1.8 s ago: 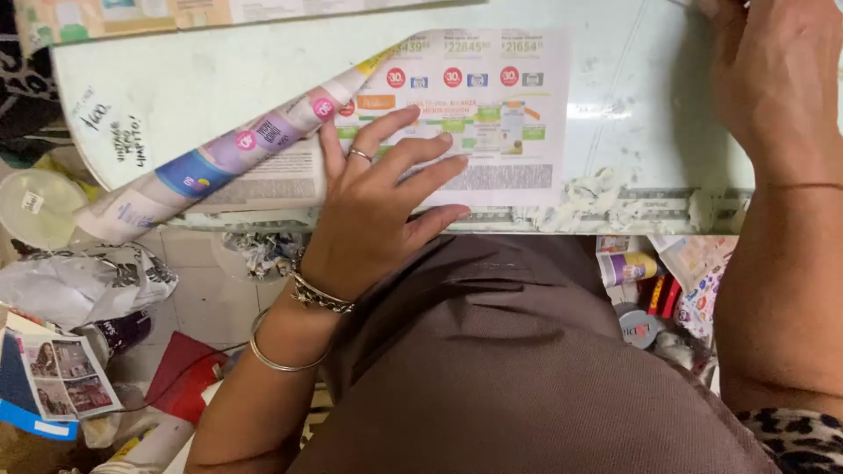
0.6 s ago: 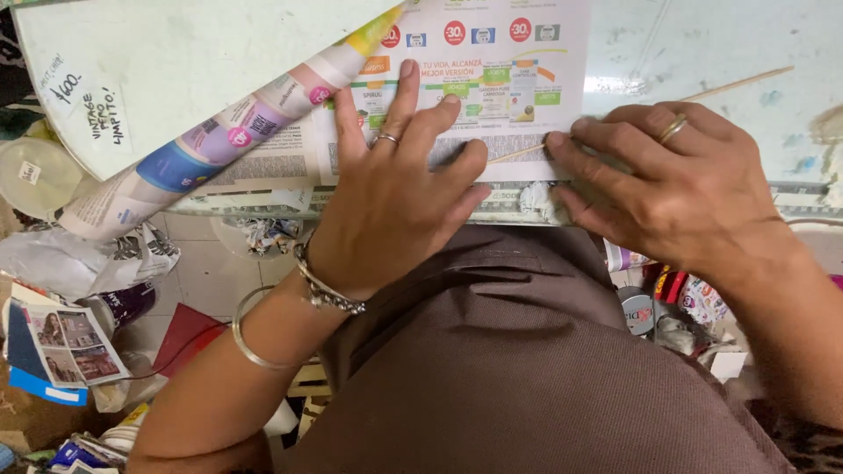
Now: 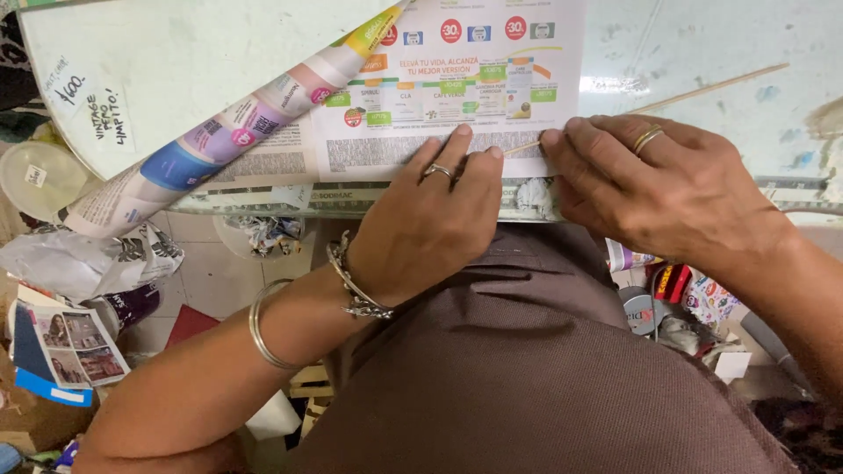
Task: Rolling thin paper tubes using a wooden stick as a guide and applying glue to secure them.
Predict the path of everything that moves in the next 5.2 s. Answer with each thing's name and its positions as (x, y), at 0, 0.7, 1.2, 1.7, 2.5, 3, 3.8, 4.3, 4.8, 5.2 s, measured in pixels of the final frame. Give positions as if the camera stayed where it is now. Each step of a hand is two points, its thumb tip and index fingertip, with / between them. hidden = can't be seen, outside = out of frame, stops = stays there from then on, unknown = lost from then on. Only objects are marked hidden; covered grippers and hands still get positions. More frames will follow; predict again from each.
printed advertising flyer sheet: (369, 99) (365, 101) (369, 98) (368, 99) (369, 101) (372, 95) (382, 89) (377, 89) stops
thin wooden stick: (632, 112) (626, 112) (624, 113) (620, 112) (627, 115) (630, 125) (647, 134) (621, 153) stops
left hand: (493, 175)/(500, 155) (501, 165)/(483, 178) (448, 153)/(489, 153) (437, 152)/(497, 153) (450, 138)/(484, 157) (473, 145)/(488, 157) (462, 143)/(490, 157) (467, 143)/(492, 159) (473, 143)/(496, 155) (473, 145)/(499, 154)
right hand: (552, 181)/(546, 139) (572, 155)/(576, 147) (566, 115)/(585, 116) (590, 103)/(590, 110) (542, 126)/(532, 132) (537, 155)/(541, 134) (559, 188)/(586, 133) (599, 149)/(613, 144) (544, 159)/(555, 149) (537, 153)/(555, 148)

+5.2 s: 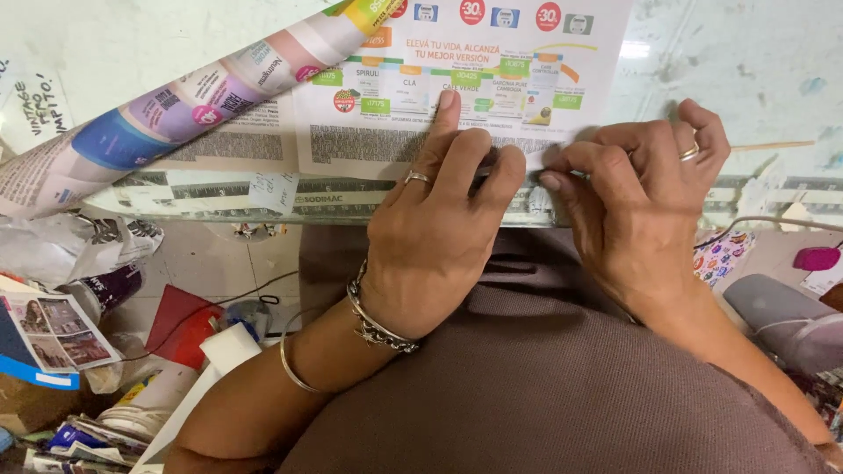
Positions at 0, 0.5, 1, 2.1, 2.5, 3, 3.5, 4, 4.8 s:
printed advertising flyer sheet: (361, 86) (363, 85) (362, 81) (360, 81) (355, 86) (350, 87) (374, 70) (380, 62) (341, 70)
thin wooden stick: (643, 159) (645, 155) (651, 146) (648, 150) (645, 153) (632, 153) (641, 145) (653, 130) (599, 137)
left hand: (476, 152)/(507, 163) (472, 154)/(507, 169) (515, 160)/(513, 171) (515, 172)/(509, 169) (514, 179)/(508, 169) (509, 179)/(507, 165) (507, 168)/(523, 139) (518, 168)/(500, 87) (501, 145)/(476, 65)
right hand: (547, 155)/(568, 150) (545, 150)/(565, 144) (550, 142)/(567, 148) (537, 139)/(573, 144) (530, 142)/(574, 147) (502, 222)/(529, 162) (499, 226)/(532, 159) (504, 216)/(531, 143) (501, 214)/(523, 142)

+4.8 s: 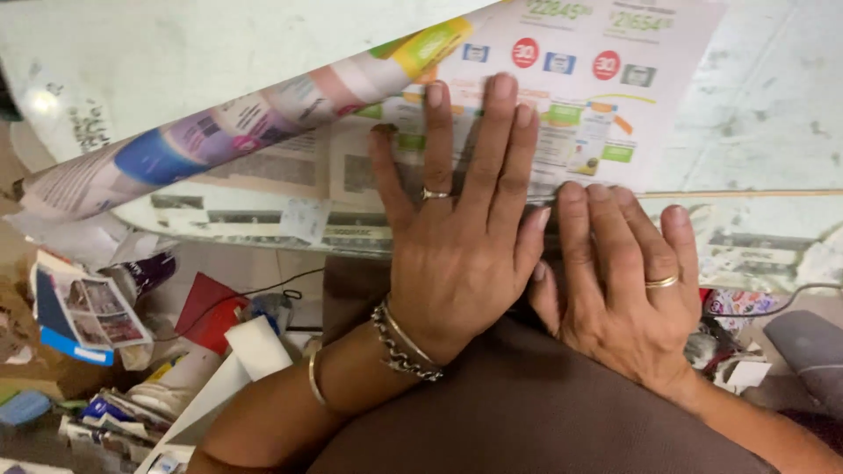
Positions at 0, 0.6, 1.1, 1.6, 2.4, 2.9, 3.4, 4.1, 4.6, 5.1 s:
printed advertising flyer sheet: (389, 108) (381, 103) (363, 96) (387, 103) (410, 105) (395, 123) (394, 126) (391, 124) (367, 121) (369, 122)
thin wooden stick: (659, 195) (653, 187) (643, 179) (646, 180) (647, 179) (634, 186) (632, 195) (640, 193) (631, 192) (634, 178)
left hand: (549, 194)/(529, 111) (499, 141)/(443, 50) (470, 130)/(421, 39) (461, 144)/(404, 53) (442, 143)/(377, 57) (511, 177)/(518, 186) (516, 193)/(522, 188) (531, 193)/(537, 117) (526, 173)/(502, 89) (522, 164)/(494, 77)
right hand: (543, 264)/(572, 189) (544, 241)/(559, 185) (530, 256)/(548, 182) (535, 252)/(546, 182) (537, 252)/(549, 184) (544, 246)/(553, 188) (537, 247)/(553, 195) (537, 247)/(553, 194) (545, 236)/(550, 187) (545, 233)/(546, 182)

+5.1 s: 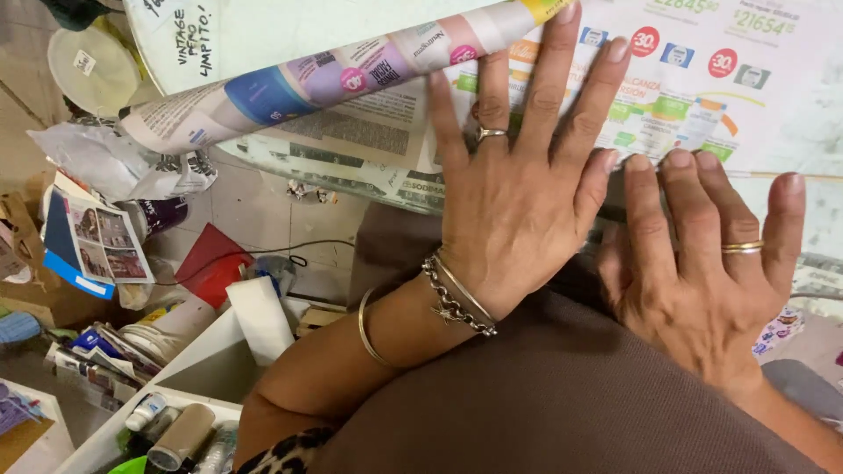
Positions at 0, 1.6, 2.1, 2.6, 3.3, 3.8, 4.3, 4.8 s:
printed advertising flyer sheet: (468, 79) (491, 88) (492, 86) (478, 78) (490, 74) (484, 67) (521, 56) (510, 52)
thin wooden stick: (735, 172) (646, 157) (647, 168) (638, 166) (627, 155) (625, 150) (618, 142) (618, 137)
left hand: (610, 146)/(617, 48) (634, 168)/(695, 94) (642, 178)/(685, 93) (616, 135)/(632, 46) (594, 103)/(592, 13) (594, 93)/(586, 8) (589, 79)/outside (589, 72)/(567, 10)
right hand: (626, 216)/(634, 167) (807, 149)/(792, 159) (674, 231)/(697, 175) (615, 232)/(658, 157) (605, 212)/(650, 143) (601, 219)/(649, 132) (599, 208)/(635, 138) (591, 209)/(638, 126)

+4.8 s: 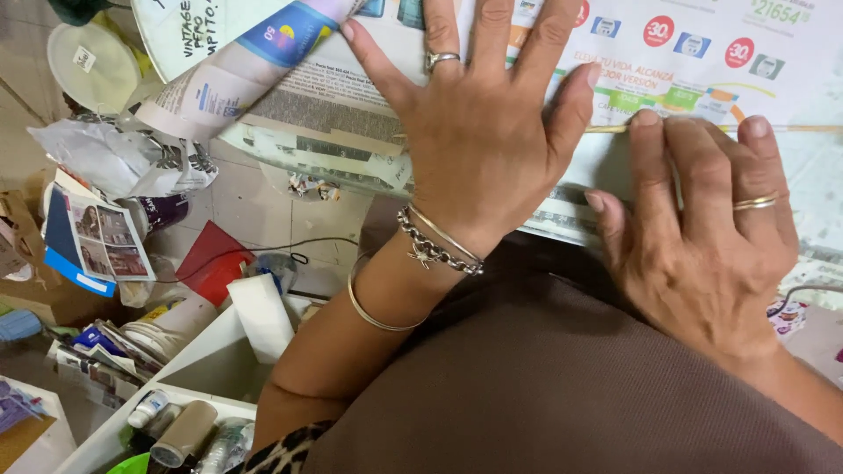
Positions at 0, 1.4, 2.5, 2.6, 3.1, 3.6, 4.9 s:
printed advertising flyer sheet: (516, 42) (503, 66) (482, 73) (483, 73) (481, 74) (483, 74) (488, 76)
thin wooden stick: (624, 128) (654, 130) (605, 127) (607, 126) (607, 131) (609, 131) (613, 134)
left hand: (597, 62)/outside (614, 120)/(645, 39) (407, 137)/(403, 127) (408, 131)/(399, 122) (402, 127)/(400, 136) (392, 130)/(413, 127) (403, 127)/(426, 132)
right hand: (596, 201)/(644, 117) (621, 164)/(637, 118) (622, 169)/(631, 117) (622, 171)/(635, 114) (611, 180)/(630, 121) (608, 184)/(626, 125) (613, 192)/(631, 125)

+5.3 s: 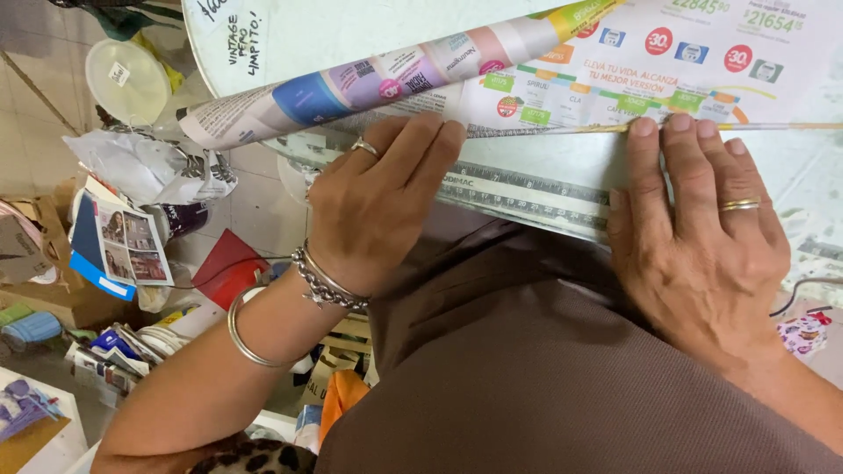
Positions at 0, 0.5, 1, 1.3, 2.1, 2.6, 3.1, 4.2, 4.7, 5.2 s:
printed advertising flyer sheet: (508, 76) (509, 76) (507, 77) (506, 76) (509, 76) (514, 74) (515, 75) (497, 52) stops
thin wooden stick: (624, 128) (626, 131) (623, 133) (622, 133) (626, 129) (623, 124) (614, 119) (599, 119) (613, 113) (617, 111)
left hand: (430, 127)/(450, 128) (439, 145)/(456, 136) (438, 157)/(453, 146) (408, 137)/(443, 141) (432, 137)/(450, 132) (435, 143)/(452, 131) (419, 157)/(452, 119) (438, 109)/(456, 59) (427, 121)/(440, 50) (436, 111)/(438, 43)
right hand: (622, 184)/(642, 124) (632, 167)/(637, 134) (629, 158)/(635, 137) (625, 168)/(636, 138) (622, 173)/(643, 120) (616, 173)/(639, 115) (614, 174)/(628, 102) (611, 159)/(614, 112) (575, 186)/(591, 108) (600, 152)/(588, 113)

